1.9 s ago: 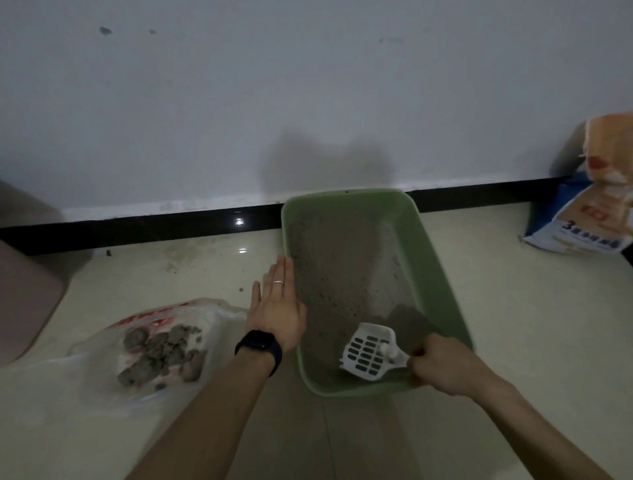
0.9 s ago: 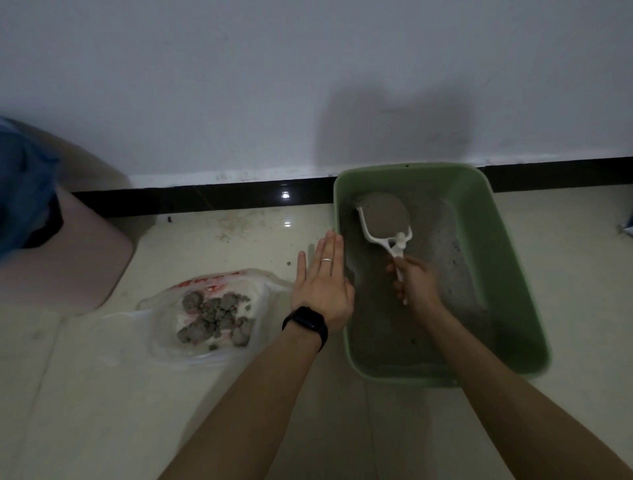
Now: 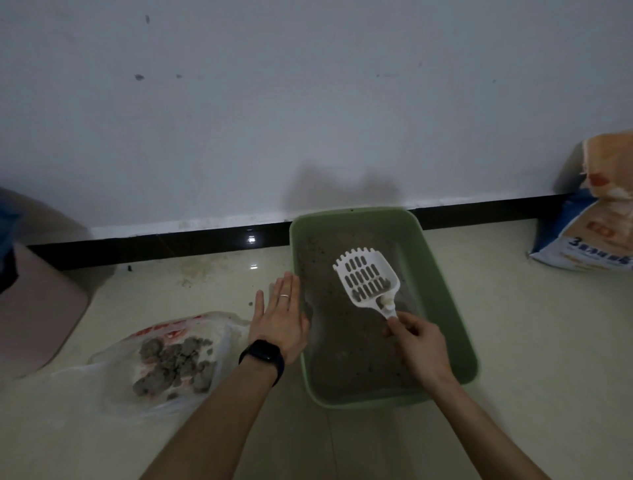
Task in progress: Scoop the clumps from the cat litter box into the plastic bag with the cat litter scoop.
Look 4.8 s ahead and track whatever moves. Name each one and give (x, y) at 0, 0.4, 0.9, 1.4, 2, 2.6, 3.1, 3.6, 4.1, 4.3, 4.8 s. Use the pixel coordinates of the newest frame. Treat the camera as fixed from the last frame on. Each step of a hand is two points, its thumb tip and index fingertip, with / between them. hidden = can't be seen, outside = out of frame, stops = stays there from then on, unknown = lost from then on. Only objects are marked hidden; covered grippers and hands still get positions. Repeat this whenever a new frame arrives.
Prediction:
white slotted litter scoop: (373, 287) (347, 281) (194, 347) (196, 336) (418, 332) (356, 364) (362, 296) (372, 291) (230, 326) (213, 349) (413, 311)
translucent plastic bag with red print: (171, 364) (171, 364) (178, 367) (185, 365) (170, 365) (170, 365) (170, 365) (170, 365) (194, 362) (195, 362) (169, 366)
left hand: (302, 307)/(292, 272) (261, 315)/(251, 279) (159, 392)/(135, 338) (156, 390)/(130, 336) (290, 310)/(276, 272) (306, 317)/(294, 280) (306, 315)/(294, 280) (310, 317)/(296, 280) (192, 376)/(171, 326) (195, 386)/(169, 324) (303, 309)/(284, 272)
right hand: (391, 316)/(385, 329) (370, 311)/(362, 321) (231, 355)/(225, 345) (228, 344)/(224, 344) (447, 323)/(451, 326) (384, 357)/(390, 372) (388, 317)/(381, 314) (397, 315)/(388, 319) (269, 347)/(261, 332) (258, 368)/(244, 350) (430, 337)/(420, 349)

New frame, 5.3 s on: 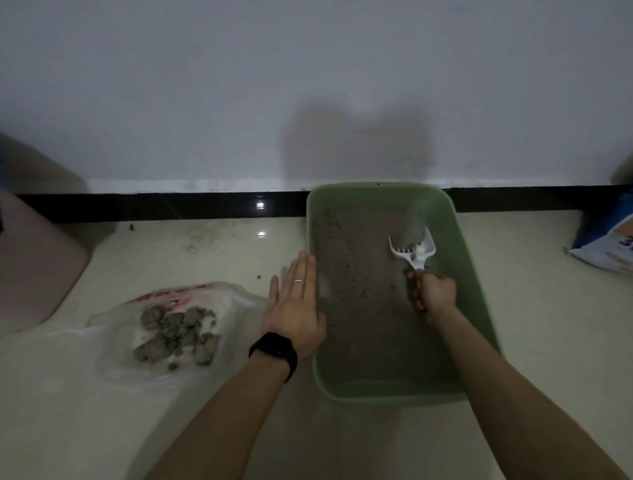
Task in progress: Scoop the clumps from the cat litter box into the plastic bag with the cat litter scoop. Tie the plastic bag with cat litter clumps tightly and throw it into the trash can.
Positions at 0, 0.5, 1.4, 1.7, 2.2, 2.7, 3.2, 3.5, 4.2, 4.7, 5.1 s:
white slotted litter scoop: (414, 251) (410, 256) (346, 265) (219, 301) (184, 317) (141, 257) (114, 233) (123, 239) stops
translucent plastic bag with red print: (173, 334) (173, 334) (173, 334) (191, 333) (186, 336) (195, 334) (193, 335) (191, 335) (145, 335) (100, 355) (116, 338)
left hand: (315, 304)/(305, 253) (312, 306)/(301, 254) (257, 305)/(248, 260) (156, 353)/(138, 296) (129, 369)/(97, 306) (107, 359)/(78, 313) (87, 348)/(73, 318) (87, 339)/(76, 329) (45, 337)/(52, 303) (33, 312)/(57, 280) (30, 254)/(41, 263)
right hand: (417, 280)/(409, 279) (420, 298)/(410, 298) (371, 308)/(360, 312) (251, 322)/(239, 327) (233, 345)/(214, 328) (159, 266)/(157, 259) (132, 227)/(139, 217) (169, 258)/(200, 250) (116, 265)/(126, 263) outside (67, 309)/(69, 325)

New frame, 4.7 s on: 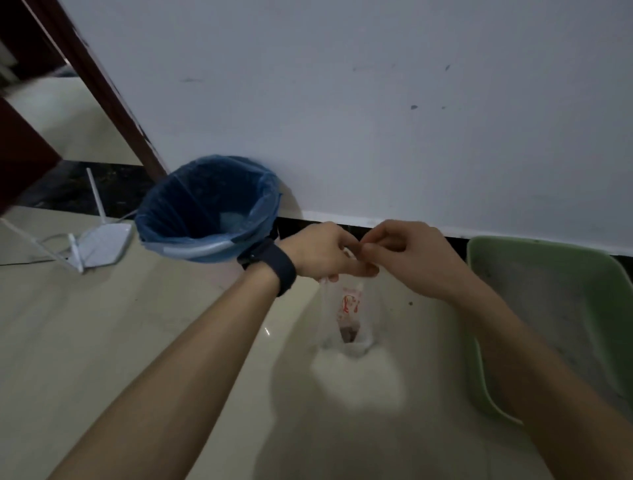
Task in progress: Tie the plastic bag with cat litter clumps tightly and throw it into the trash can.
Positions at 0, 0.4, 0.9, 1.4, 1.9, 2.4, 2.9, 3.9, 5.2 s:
translucent plastic bag with red print: (348, 317) (343, 306) (333, 300) (320, 300) (325, 318) (342, 314) (336, 315) (330, 320) (341, 327)
left hand: (379, 269)/(373, 257) (356, 241)/(355, 248) (352, 253)/(332, 264) (343, 237)/(354, 240) (323, 288)/(335, 268) (347, 290)/(349, 299) (340, 271)/(344, 292) (335, 267)/(341, 279) (327, 312)/(329, 315)
right hand: (365, 246)/(360, 246) (365, 276)/(354, 288) (354, 261)/(346, 278) (331, 284)/(328, 297) (347, 271)/(345, 286) (370, 265)/(362, 272) (356, 277)/(358, 281) (340, 295)/(338, 288) (356, 326)/(361, 325)

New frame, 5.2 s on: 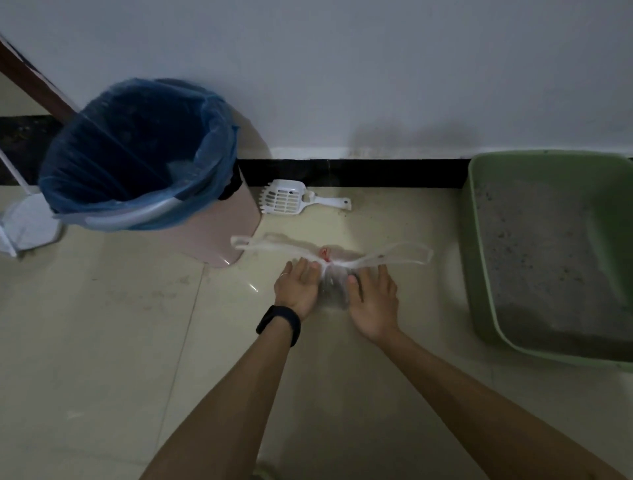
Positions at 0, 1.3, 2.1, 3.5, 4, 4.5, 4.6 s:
translucent plastic bag with red print: (334, 280) (321, 305) (330, 307) (335, 301) (346, 284) (326, 249) (309, 213)
left hand: (316, 264)/(318, 267) (325, 285)/(327, 283) (325, 272)/(326, 277) (285, 293)/(305, 279) (348, 314)/(349, 267) (321, 256)/(328, 225) (308, 220)/(309, 189)
right hand: (351, 276)/(356, 272) (332, 281)/(328, 282) (333, 271)/(339, 271) (367, 305)/(379, 316) (360, 284)/(362, 285) (353, 237)/(349, 238) (341, 212)/(335, 207)

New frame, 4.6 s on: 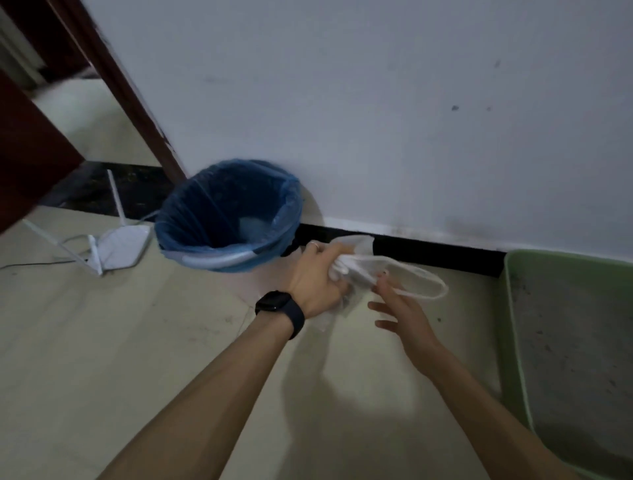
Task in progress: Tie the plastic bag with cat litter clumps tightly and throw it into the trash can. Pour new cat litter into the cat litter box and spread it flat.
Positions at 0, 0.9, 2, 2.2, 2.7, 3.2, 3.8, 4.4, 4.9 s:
translucent plastic bag with red print: (348, 274) (225, 205) (236, 212) (236, 212) (236, 212) hidden hidden hidden hidden
left hand: (348, 281)/(352, 254) (216, 198)/(213, 185) (290, 239)/(280, 210) (410, 239)/(394, 206) unknown
right hand: (379, 278)/(372, 272) (249, 230)/(253, 209) (393, 228)/(384, 209) outside/(597, 250) unknown

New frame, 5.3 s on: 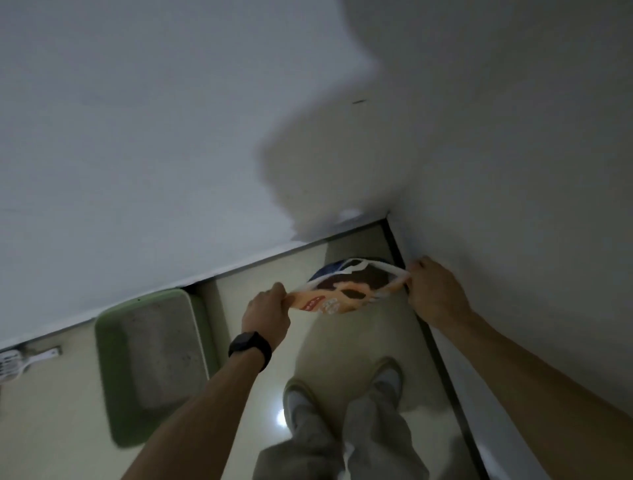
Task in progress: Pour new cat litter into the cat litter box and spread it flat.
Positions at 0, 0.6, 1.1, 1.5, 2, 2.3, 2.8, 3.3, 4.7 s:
orange and blue cat litter bag: (348, 286) (268, 386) outside outside outside outside outside outside (215, 453)
left hand: (288, 291)/(283, 301) outside unknown
right hand: (413, 277)/(412, 273) outside unknown

